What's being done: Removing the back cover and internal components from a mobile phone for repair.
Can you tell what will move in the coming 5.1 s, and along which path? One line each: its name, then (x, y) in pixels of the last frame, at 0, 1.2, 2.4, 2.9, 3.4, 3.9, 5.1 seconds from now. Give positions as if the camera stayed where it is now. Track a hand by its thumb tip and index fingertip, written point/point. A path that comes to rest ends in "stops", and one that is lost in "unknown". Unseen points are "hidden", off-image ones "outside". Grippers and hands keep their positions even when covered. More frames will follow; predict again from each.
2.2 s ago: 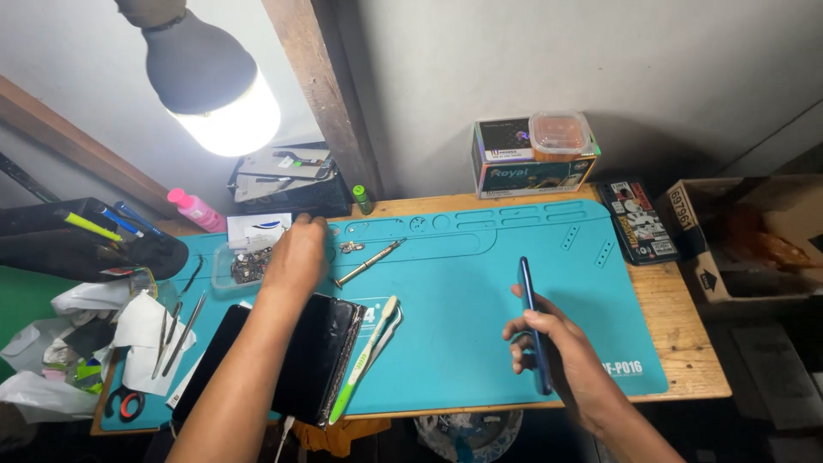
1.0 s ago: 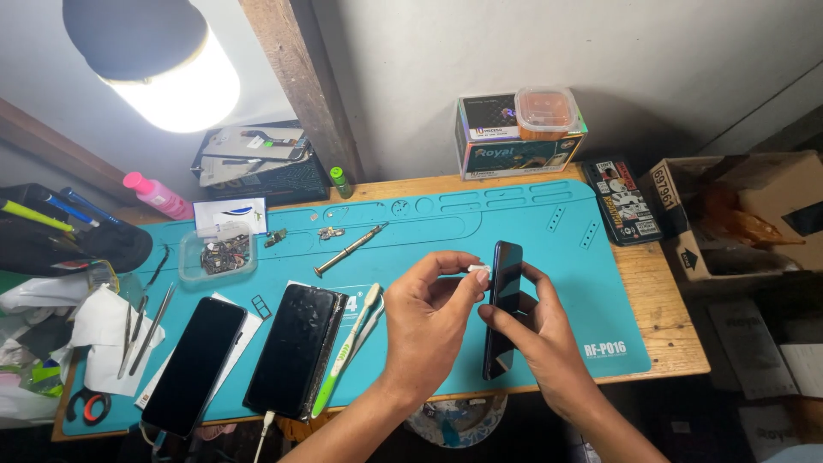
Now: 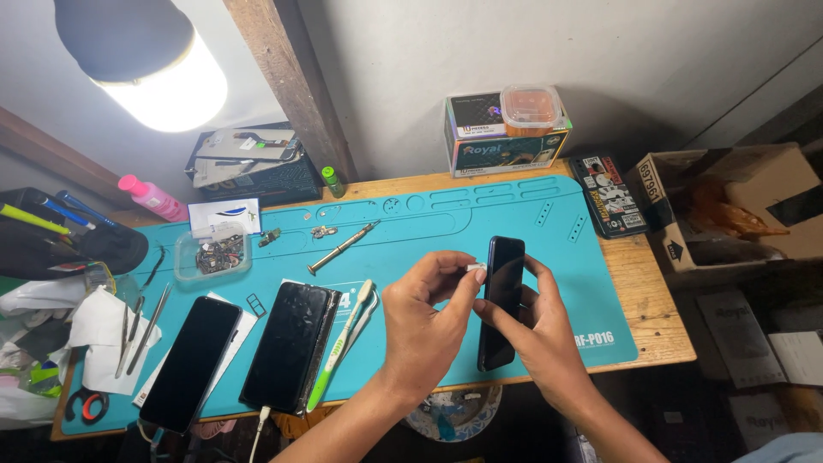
blue smartphone: (500, 302) (506, 304) (504, 304) (503, 294) (499, 294) (528, 292) (508, 335)
white-handled SIM ejector pin: (475, 268) (293, 233) (282, 222) stops
left hand: (480, 271)/(479, 265) (294, 230)/(295, 228) (365, 232)/(376, 234) (463, 279)/(474, 290) (461, 287)/(468, 301) (408, 302)/(412, 310) (463, 297)/(469, 288)
right hand: (478, 298)/(506, 255) (483, 303)/(523, 258) (476, 307)/(514, 253) (477, 312)/(514, 245) (473, 315)/(512, 244) (504, 291)/(529, 243) (498, 326)/(468, 282)

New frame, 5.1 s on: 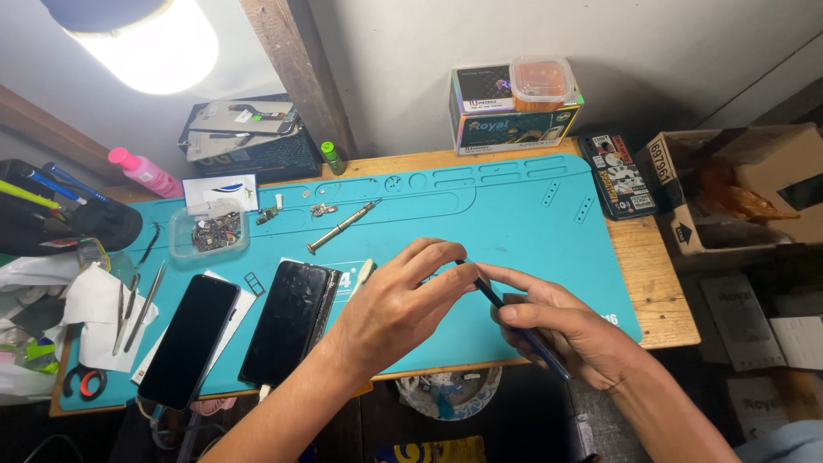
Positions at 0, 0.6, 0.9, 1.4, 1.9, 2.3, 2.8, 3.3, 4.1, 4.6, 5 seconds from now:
blue smartphone: (512, 319) (515, 319) (508, 312) (512, 291) (541, 257) (542, 262) (537, 266) (487, 331) (488, 316) (500, 287) (507, 274)
left hand: (467, 281)/(473, 271) (464, 286)/(479, 280) (518, 339)/(492, 288) (566, 361)/(530, 327) (517, 326)/(525, 297) (520, 324)/(546, 327) (502, 332)/(482, 350) (438, 323)/(456, 340) (432, 310)/(454, 320) (446, 286)/(461, 316) (455, 299)/(465, 316)
right hand: (502, 310)/(471, 265) (495, 306)/(467, 274) (502, 279)/(472, 269) (504, 268)/(494, 280) (527, 236)/(534, 213) (522, 246)/(548, 202) (524, 243)/(553, 221) (482, 389)/(461, 287) (474, 369)/(474, 279) (478, 331)/(491, 254) (483, 313)/(504, 246)

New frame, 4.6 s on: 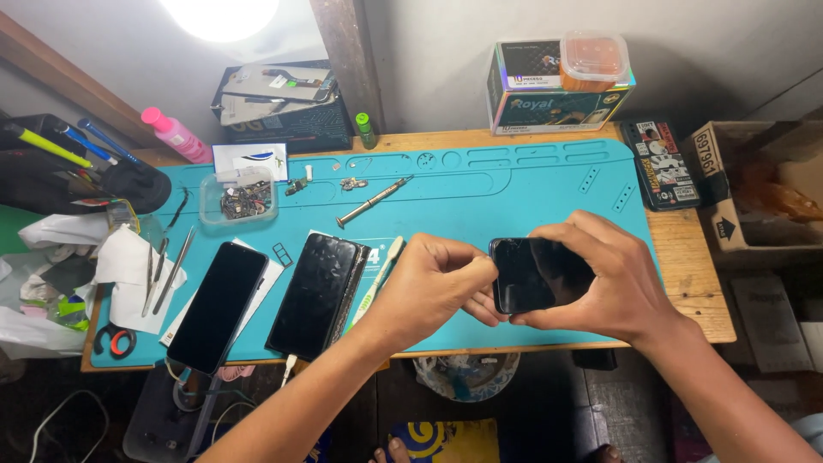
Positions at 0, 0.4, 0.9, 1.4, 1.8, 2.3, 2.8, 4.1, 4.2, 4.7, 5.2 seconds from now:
blue smartphone: (543, 275) (551, 261) (544, 254) (540, 248) (538, 244) (529, 260) (543, 252) (567, 244) (568, 246) (561, 249) (565, 234)
left hand: (491, 270)/(505, 301) (499, 284)/(509, 302) (489, 263)/(501, 276) (490, 252)/(505, 252) (496, 247)/(516, 242) (494, 241)/(512, 240) (520, 252)/(537, 254) (526, 253)/(539, 227) (526, 257)/(538, 233) (514, 260)/(527, 245) (534, 285)/(551, 248)
right hand: (512, 318)/(532, 240) (519, 300)/(545, 233) (503, 280)/(521, 243) (497, 260)/(524, 249) (497, 254)/(530, 247) (516, 243)/(517, 241) (531, 230)/(538, 223) (523, 268)/(563, 216) (524, 268)/(568, 205) (516, 281)/(557, 195) (569, 221)/(566, 218)

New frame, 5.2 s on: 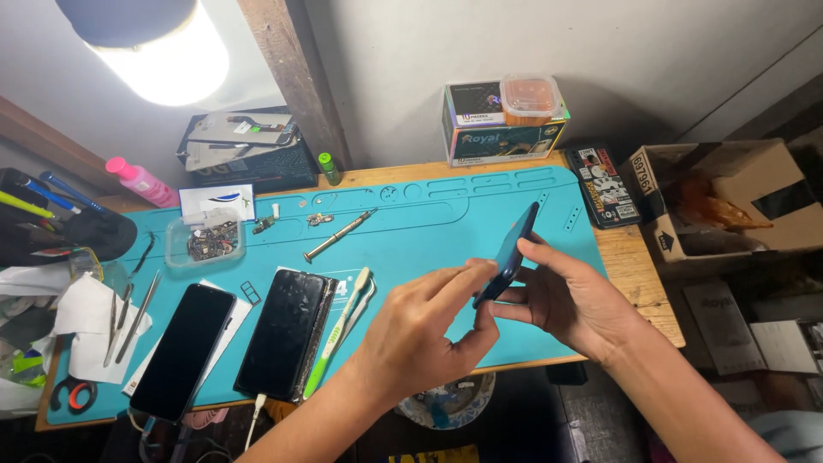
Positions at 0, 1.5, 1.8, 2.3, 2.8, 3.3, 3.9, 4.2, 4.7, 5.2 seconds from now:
blue smartphone: (509, 255) (486, 283) (480, 295) (475, 301) (485, 290) (477, 288) (478, 304) (479, 314) (497, 273) (502, 274)
left hand: (483, 304)/(493, 269) (471, 284)/(479, 229) (457, 271)/(468, 233) (443, 257)/(456, 261) (440, 285)/(457, 246) (430, 266)/(450, 268) (434, 296)/(437, 307) (448, 303)/(459, 298) (512, 304)/(478, 228) (504, 294)/(485, 233)
right hand: (515, 243)/(513, 240) (476, 321)/(502, 215) (482, 340)/(486, 224) (478, 355)/(476, 230) (508, 341)/(466, 239) (508, 317)/(473, 258) (510, 319)/(471, 275) (516, 317)/(467, 291) (494, 308)/(481, 257) (491, 315)/(482, 258)

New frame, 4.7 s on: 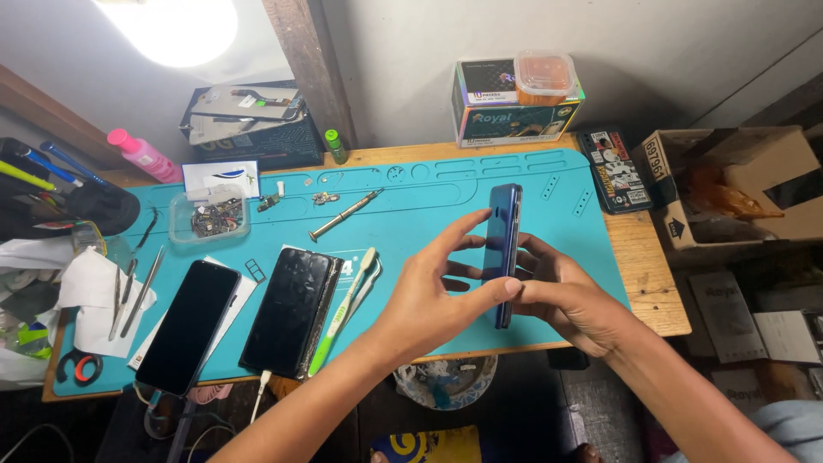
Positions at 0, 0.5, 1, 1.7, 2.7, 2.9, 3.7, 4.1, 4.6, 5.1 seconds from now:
blue smartphone: (508, 256) (512, 257) (505, 241) (543, 237) (565, 222) (565, 222) (507, 269) (538, 263) (506, 259) (500, 261)
blue phone back cover: (498, 253) (499, 256) (472, 237) (446, 262) (484, 283) (484, 284) (452, 286) (434, 247) stops
small metal screwdriver: (346, 213) (346, 213) (346, 213) (346, 213) (346, 213) (346, 213) (346, 213) (352, 209) (403, 206) (478, 252)
left hand: (525, 287)/(490, 210) (516, 277)/(497, 216) (493, 246)/(478, 203) (437, 264)/(442, 254) (474, 279)/(452, 285) (457, 278)/(432, 287) (413, 277)/(404, 280) (349, 211)/(344, 203) (403, 216)/(410, 205) (472, 255)/(483, 251)
right hand: (503, 292)/(490, 241) (500, 298)/(491, 241) (513, 275)/(497, 226) (539, 234)/(538, 214) (570, 217)/(555, 193) (568, 217)/(555, 195) (505, 266)/(497, 251) (529, 266)/(525, 223) (511, 261)/(516, 226) (511, 269)/(518, 222)

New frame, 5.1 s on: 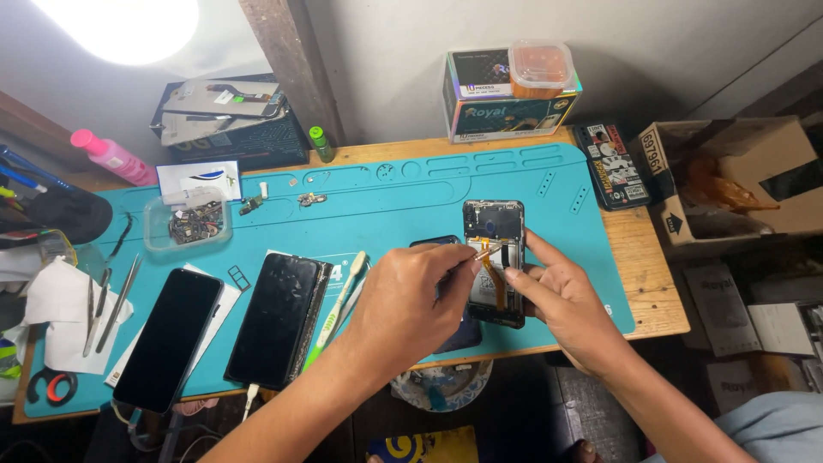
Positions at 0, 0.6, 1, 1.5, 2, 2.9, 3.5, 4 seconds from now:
small metal screwdriver: (473, 258) (495, 259) (498, 258) (494, 259) (489, 263) (487, 265) (487, 265) (480, 269)
left hand: (467, 261)/(478, 256) (464, 283)/(487, 259) (487, 272)/(493, 254) (482, 276)/(475, 289) (488, 282)/(475, 261) (480, 282)/(474, 263) (489, 271)/(465, 288) (484, 275)/(466, 282)

